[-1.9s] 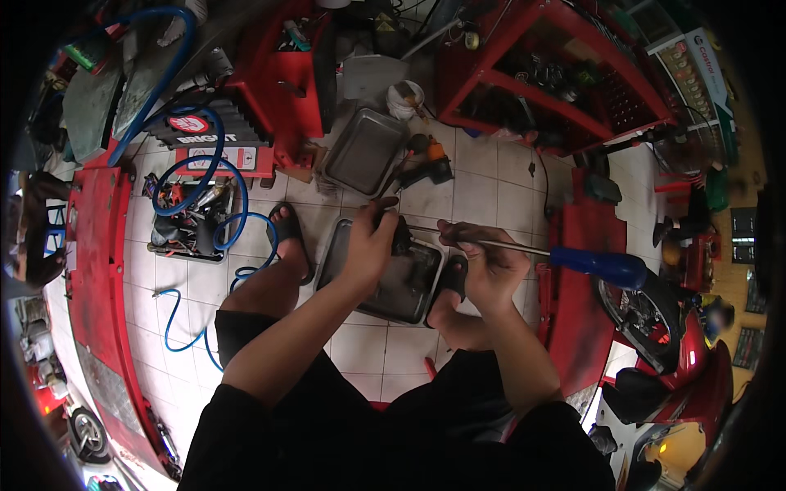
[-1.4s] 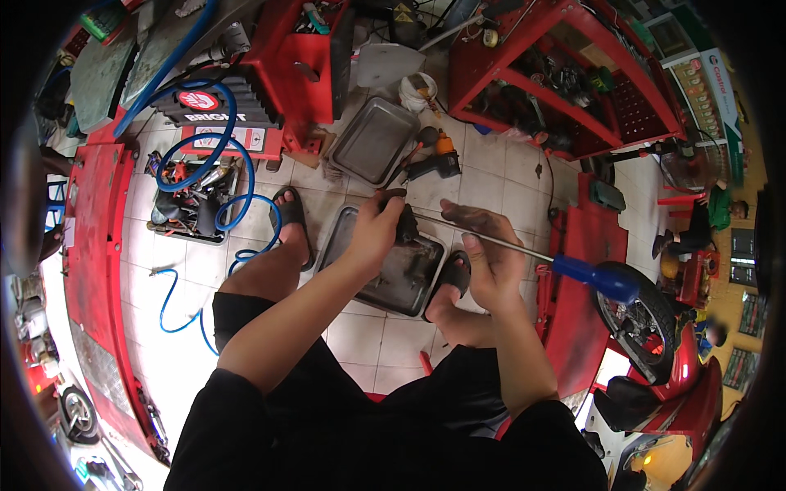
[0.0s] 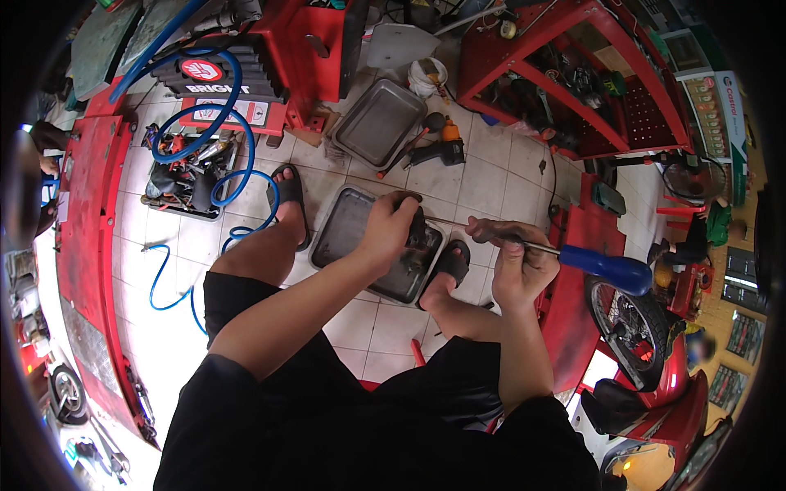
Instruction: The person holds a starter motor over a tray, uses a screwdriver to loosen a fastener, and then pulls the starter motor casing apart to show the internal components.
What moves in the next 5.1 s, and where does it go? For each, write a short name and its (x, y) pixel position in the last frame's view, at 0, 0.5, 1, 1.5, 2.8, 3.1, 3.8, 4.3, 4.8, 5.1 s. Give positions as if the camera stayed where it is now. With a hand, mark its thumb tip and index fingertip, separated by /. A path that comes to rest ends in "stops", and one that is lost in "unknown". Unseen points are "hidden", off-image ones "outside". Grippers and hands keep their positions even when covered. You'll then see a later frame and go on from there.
blue-handled screwdriver: (562, 253) (577, 248) (444, 183) (461, 216) (481, 207) (480, 209) (485, 237) (457, 240) (498, 249) (532, 218)
starter motor end cap: (415, 226) (452, 197) (418, 191) (412, 195) (414, 195) (409, 195) (415, 196) (420, 202) (398, 189) (370, 177)
left hand: (414, 200)/(420, 202) (413, 176)/(419, 179) (408, 163)/(422, 169) (404, 164)/(417, 173) (403, 163)/(418, 175) (399, 162)/(414, 173) (411, 174)/(432, 148) (416, 180)/(431, 166) (404, 173)/(397, 151) (367, 156)/(371, 154)
right hand: (512, 241)/(500, 227) (513, 216)/(502, 207) (465, 208)/(465, 201) (469, 213)/(470, 198) (464, 211)/(471, 205) (460, 211)/(463, 201) (453, 227)/(474, 197) (441, 230)/(458, 192) (472, 229)/(475, 214) (534, 217)/(515, 207)

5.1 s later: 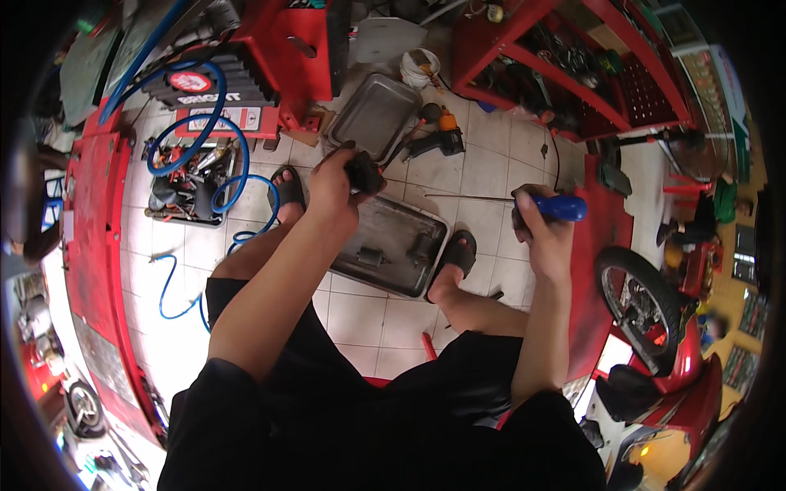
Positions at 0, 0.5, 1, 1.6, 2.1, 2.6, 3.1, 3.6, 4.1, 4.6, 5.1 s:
blue-handled screwdriver: (531, 203) (493, 205) (474, 219) (462, 206) (445, 215) (447, 227) (450, 225) (441, 214) (451, 213) (453, 214) (460, 226)
starter motor end cap: (362, 173) (352, 157) (338, 146) (336, 147) (327, 140) (331, 146) (330, 148) (338, 146) (330, 137) (328, 141) (326, 145)
left hand: (357, 152)/(362, 150) (345, 135)/(344, 122) (337, 130)/(328, 110) (337, 132)/(331, 111) (336, 140)/(334, 112) (338, 147)/(341, 120) (344, 150)/(348, 124) (345, 146)/(347, 120) (340, 135)/(327, 114) (351, 138)/(331, 105) (348, 142)/(341, 113)
right hand: (532, 201)/(513, 193) (493, 218)/(494, 181) (489, 235)/(481, 210) (493, 235)/(482, 209) (479, 247)/(467, 221) (476, 256)/(466, 236) (474, 251)/(468, 231) (475, 241)/(466, 221) (473, 235)/(460, 217) (473, 236)/(463, 210) (477, 238)/(466, 220)

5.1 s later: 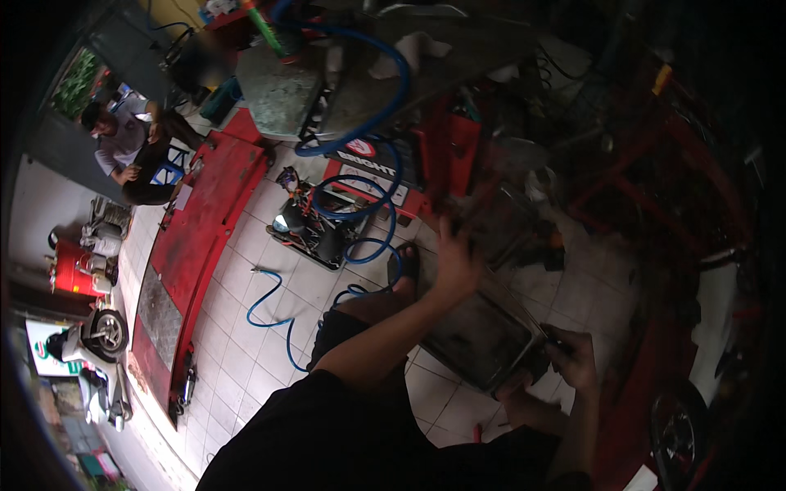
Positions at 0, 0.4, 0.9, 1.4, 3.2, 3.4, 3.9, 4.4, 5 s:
blue-handled screwdriver: (538, 329) (536, 309) (530, 308) (540, 311) (519, 318) (569, 315) (491, 339) (468, 355) (472, 356)
starter motor end cap: (450, 240) (448, 243) (462, 239) (465, 235) (445, 227) (437, 226) (461, 233) (464, 259) (475, 264)
left hand: (469, 243)/(468, 218) (443, 220)/(449, 209) (449, 220)/(452, 209) (445, 213)/(447, 200) (454, 223)/(452, 199) (431, 209)/(439, 197) (442, 217)/(474, 193) (462, 238)/(471, 238) (472, 245)/(475, 245)
right hand: (549, 341)/(544, 325) (551, 339)/(552, 319) (548, 338)/(549, 319) (547, 333)/(546, 313) (537, 342)/(537, 328) (563, 323)/(564, 301) (490, 357)/(491, 356) (465, 372)/(466, 371) (450, 348)/(456, 332)

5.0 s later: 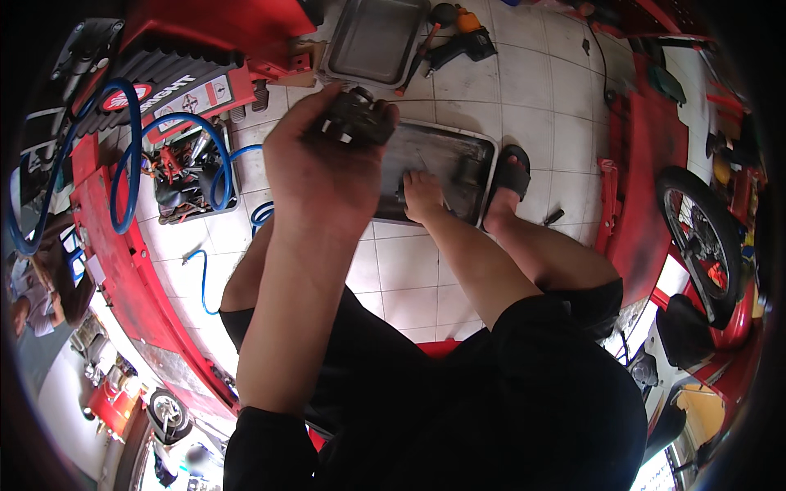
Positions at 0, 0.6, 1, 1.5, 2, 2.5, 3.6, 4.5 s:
starter motor end cap: (356, 118) (385, 107) (418, 75) (448, 119) (472, 131) (460, 134) (448, 121) (452, 134)
cylindrical starter motor casing: (405, 190) (424, 156) (577, 121) (599, 116) (612, 151) (603, 158) (553, 135) (535, 146)
left hand: (329, 91)/(339, 87) (348, 78)/(377, 71) (346, 62)/(401, 36) (408, 106)/(429, 83) (467, 166)/(459, 99) (469, 176)/(456, 96) (478, 168)/(454, 90) (477, 174)/(458, 104)
right hand: (412, 202)/(409, 180) (415, 166)/(421, 149) (586, 111)/(572, 98) (594, 111)/(578, 92) (583, 142)/(584, 98) (553, 159)/(576, 104) (542, 140)/(547, 94) (519, 141)/(535, 122)

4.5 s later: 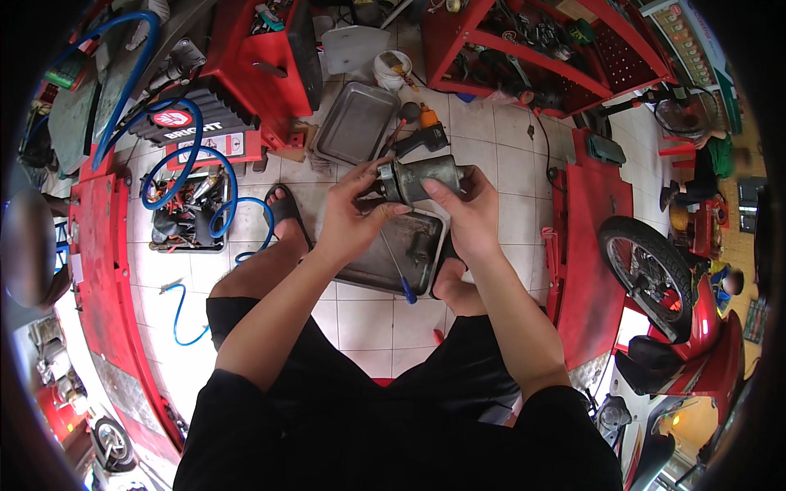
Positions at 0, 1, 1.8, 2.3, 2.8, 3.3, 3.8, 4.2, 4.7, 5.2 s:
starter motor end cap: (389, 183) (393, 190) (388, 191) (407, 176) (397, 174) (401, 183) (419, 205) (417, 211) (407, 188) (350, 186)
cylindrical starter motor casing: (429, 178) (434, 185) (432, 196) (427, 207) (402, 205) (391, 226) (413, 239) (406, 246) (407, 226) (320, 173)
left hand: (404, 208)/(394, 165) (395, 219)/(396, 162) (403, 223)/(407, 169) (386, 182)/(402, 164) (373, 171)/(391, 170) (378, 186)/(399, 165) (389, 213)/(407, 158) (382, 221)/(408, 171) (371, 177)/(407, 164) (322, 160)/(341, 162)
right hand: (429, 185)/(447, 176) (437, 192)/(446, 174) (419, 215)/(463, 181) (412, 222)/(457, 197) (412, 227)/(448, 176) (427, 202)/(435, 185) (456, 240)/(457, 218) (451, 237)/(456, 218) (420, 207)/(404, 205) (403, 217)/(413, 193)

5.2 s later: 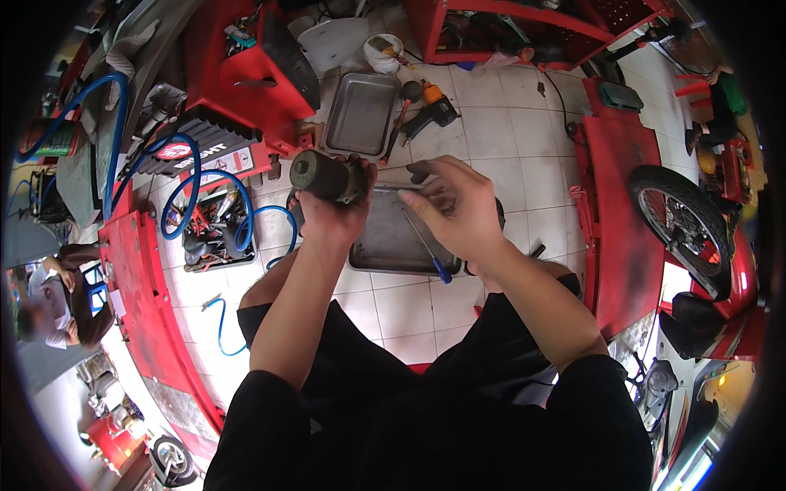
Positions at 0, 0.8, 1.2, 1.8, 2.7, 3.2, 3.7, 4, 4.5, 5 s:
starter motor end cap: (352, 180) (400, 206) (401, 204) (315, 177) (309, 189) (335, 187) (331, 189) (334, 188) stops
cylindrical starter motor casing: (319, 174) (376, 206) (376, 207) (281, 171) (281, 183) (308, 175) (353, 189) (361, 189) (367, 189) (369, 189)
small dark bolt: hidden hidden hidden hidden hidden (402, 161) (381, 216) (366, 221) hidden hidden
left hand: (319, 161)/(337, 158) (355, 170)/(390, 155) (357, 173)/(393, 160) (275, 158)/(299, 145) (270, 175)/(294, 161) (294, 162)/(323, 144) (319, 169)/(353, 154) (319, 175)/(347, 157) (321, 179)/(347, 159) (325, 180)/(351, 158)
right hand: (404, 203)/(412, 177) (395, 235)/(394, 185) (395, 236)/(396, 186) (413, 216)/(418, 199) (375, 246)/(376, 242) (402, 155)/(397, 152) (387, 218)/(383, 205) (372, 220)/(376, 203) stops

